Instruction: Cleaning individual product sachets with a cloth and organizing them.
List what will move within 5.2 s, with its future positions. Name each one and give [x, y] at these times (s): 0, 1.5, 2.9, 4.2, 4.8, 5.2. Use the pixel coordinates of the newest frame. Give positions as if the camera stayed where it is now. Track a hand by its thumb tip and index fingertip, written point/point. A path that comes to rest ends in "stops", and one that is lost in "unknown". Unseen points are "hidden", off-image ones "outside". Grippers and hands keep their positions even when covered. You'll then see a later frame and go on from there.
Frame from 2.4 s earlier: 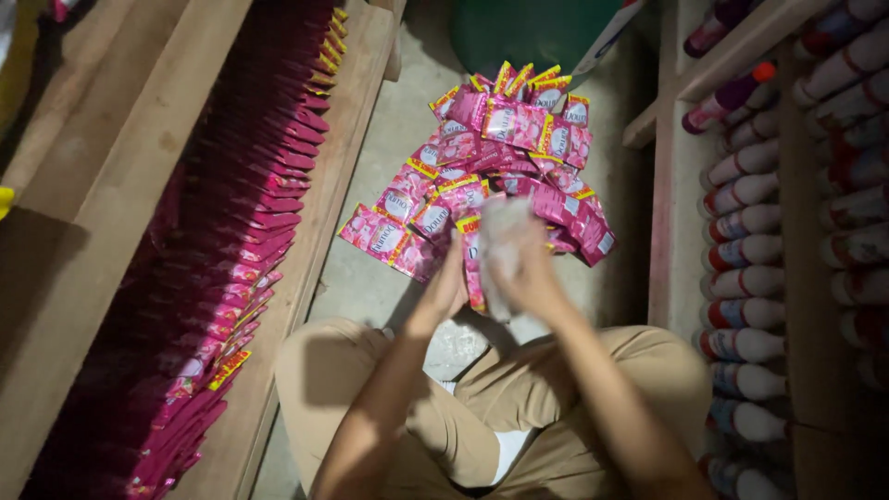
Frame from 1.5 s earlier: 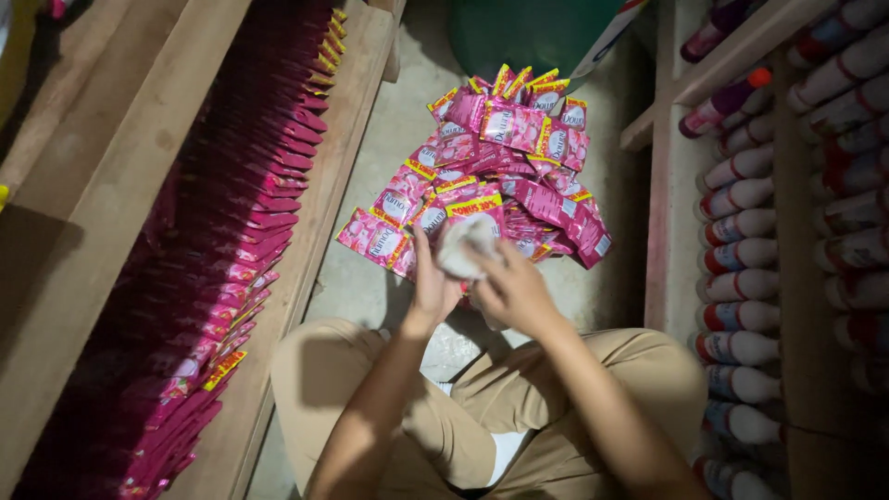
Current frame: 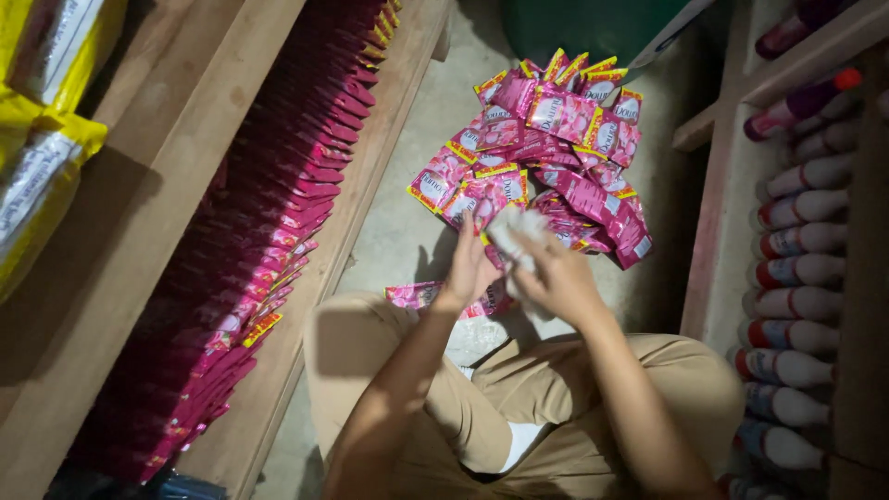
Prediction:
white cloth: [517, 239] [504, 260] [559, 235] [532, 265] [542, 249] [543, 249]
strip of pink Downy sachets: [486, 243] [494, 228] [499, 240] [491, 252] [509, 232] [508, 232]
left hand: [462, 213]/[513, 208] [466, 226]/[498, 229] [480, 236]/[492, 230] [475, 219]/[491, 209] [499, 222]/[532, 215] [491, 223]/[513, 213]
right hand: [519, 272]/[513, 234] [511, 286]/[500, 249] [564, 238]/[570, 208] [538, 261]/[542, 224] [546, 252]/[549, 222] [549, 248]/[549, 225]

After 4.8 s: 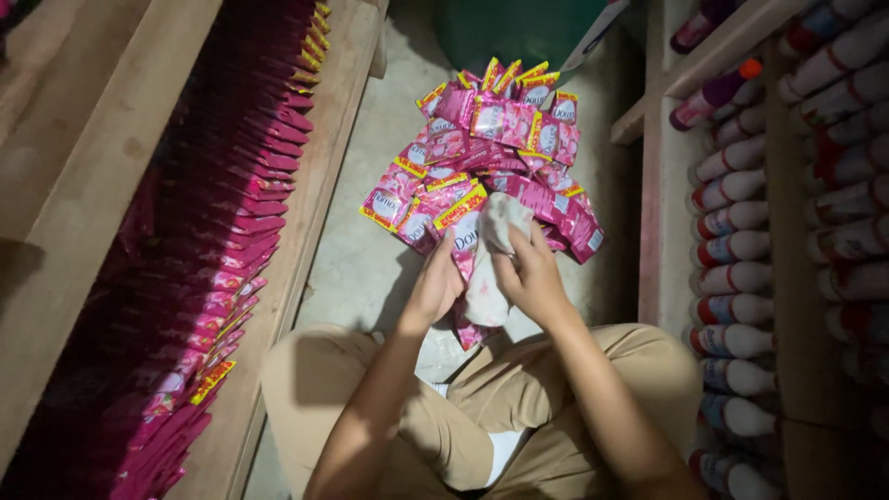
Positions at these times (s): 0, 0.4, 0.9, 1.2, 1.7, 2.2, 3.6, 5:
white cloth: [495, 253] [500, 252] [471, 257] [488, 258] [472, 276] [488, 255] [493, 247] [492, 259]
strip of pink Downy sachets: [461, 239] [462, 238] [455, 239] [446, 238] [455, 222] [454, 230] [464, 232] [467, 251]
left hand: [450, 230]/[483, 219] [443, 231]/[465, 218] [432, 232]/[444, 220] [421, 228]/[440, 209] [437, 240]/[458, 224] [439, 231]/[460, 211] [468, 244]/[479, 231] [431, 224]/[470, 205]
right hand: [499, 255]/[498, 225] [502, 250]/[499, 227] [483, 284]/[458, 258] [489, 269]/[483, 248] [473, 286]/[465, 254] [492, 266]/[478, 229] [514, 229]/[512, 210] [515, 247]/[507, 226]

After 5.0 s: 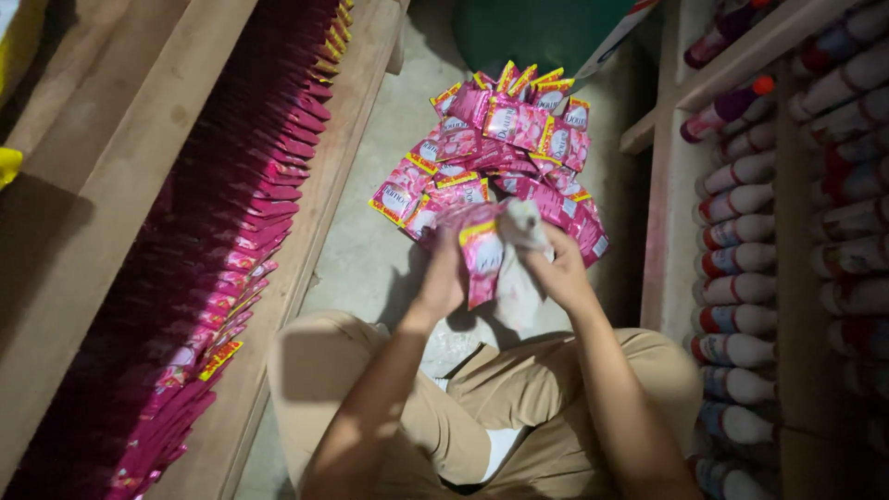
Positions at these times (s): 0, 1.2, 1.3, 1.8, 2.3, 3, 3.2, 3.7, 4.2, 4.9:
white cloth: [518, 258] [510, 276] [500, 292] [472, 316] stops
strip of pink Downy sachets: [476, 253] [467, 240] [478, 244] [497, 249] [550, 235] [517, 241] [518, 248] [569, 248] [534, 246] [495, 258]
left hand: [444, 224]/[482, 208] [459, 237]/[473, 235] [482, 250]/[487, 238] [498, 255]/[495, 233] [496, 276]/[478, 224] [471, 246]/[476, 240] [485, 248]/[495, 229] [489, 279]/[488, 233] [467, 238]/[474, 226] [503, 256]/[494, 225]
right hand: [523, 253]/[517, 232] [508, 277]/[507, 243] [526, 258]/[542, 229] [524, 246]/[515, 229] [586, 219]/[591, 197] [576, 245]/[574, 229] [536, 241]/[538, 215] [632, 228]/[598, 213] [600, 224]/[574, 202] [503, 239]/[519, 202]

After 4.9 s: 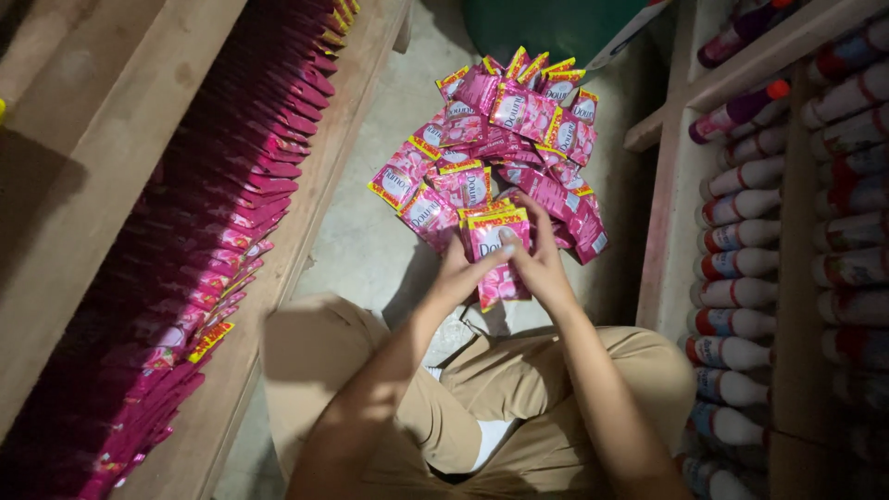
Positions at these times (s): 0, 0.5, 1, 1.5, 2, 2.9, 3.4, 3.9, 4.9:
strip of pink Downy sachets: [497, 253] [504, 244] [570, 226] [500, 241] [496, 251] [544, 225] [498, 244] [486, 252] [550, 228]
left hand: [506, 251]/[498, 219] [469, 225]/[475, 211] [476, 268]/[477, 253] [446, 221]/[451, 205] [460, 225]/[461, 222] [451, 234]/[456, 207] [456, 224]/[468, 217] [449, 217]/[451, 217] [432, 208]/[455, 200]
right hand: [507, 233]/[525, 196] [512, 230]/[509, 219] [615, 205]/[591, 190] [536, 217]/[512, 218] [526, 220]/[499, 226] [604, 206]/[569, 195] [538, 218]/[516, 213] [529, 223]/[506, 222] [614, 210]/[585, 194]

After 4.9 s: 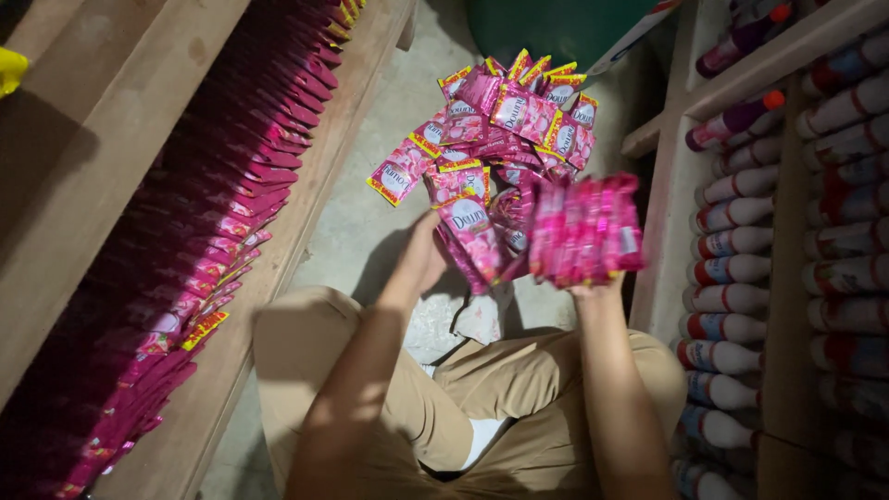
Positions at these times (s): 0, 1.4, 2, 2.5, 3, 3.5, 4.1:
strip of pink Downy sachets: [556, 233] [369, 211] [255, 228] [234, 244] [214, 234] [215, 303] [215, 303]
left hand: [439, 208]/[462, 202] [366, 256]/[336, 221] [233, 286]/[233, 265] [240, 263]/[218, 249] [287, 251]/[252, 236] [359, 271]/[343, 240] [401, 237]/[372, 198]
right hand: [619, 220]/[592, 202] [418, 146]/[387, 152] [213, 150]/[221, 177] [210, 177]/[201, 147] [177, 183]/[159, 155] [300, 155]/[283, 122] [497, 343]/[478, 291]

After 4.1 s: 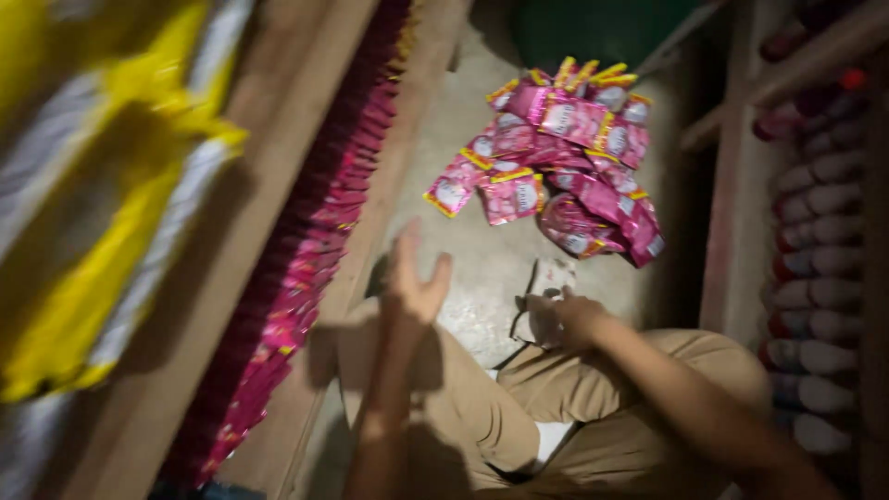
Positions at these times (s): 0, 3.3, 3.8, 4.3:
strip of pink Downy sachets: [581, 125] [779, 104] [682, 73] [645, 124]
left hand: [443, 255]/[412, 222] [620, 132]/[572, 134] [598, 282]/[598, 263] [496, 293]/[582, 258]

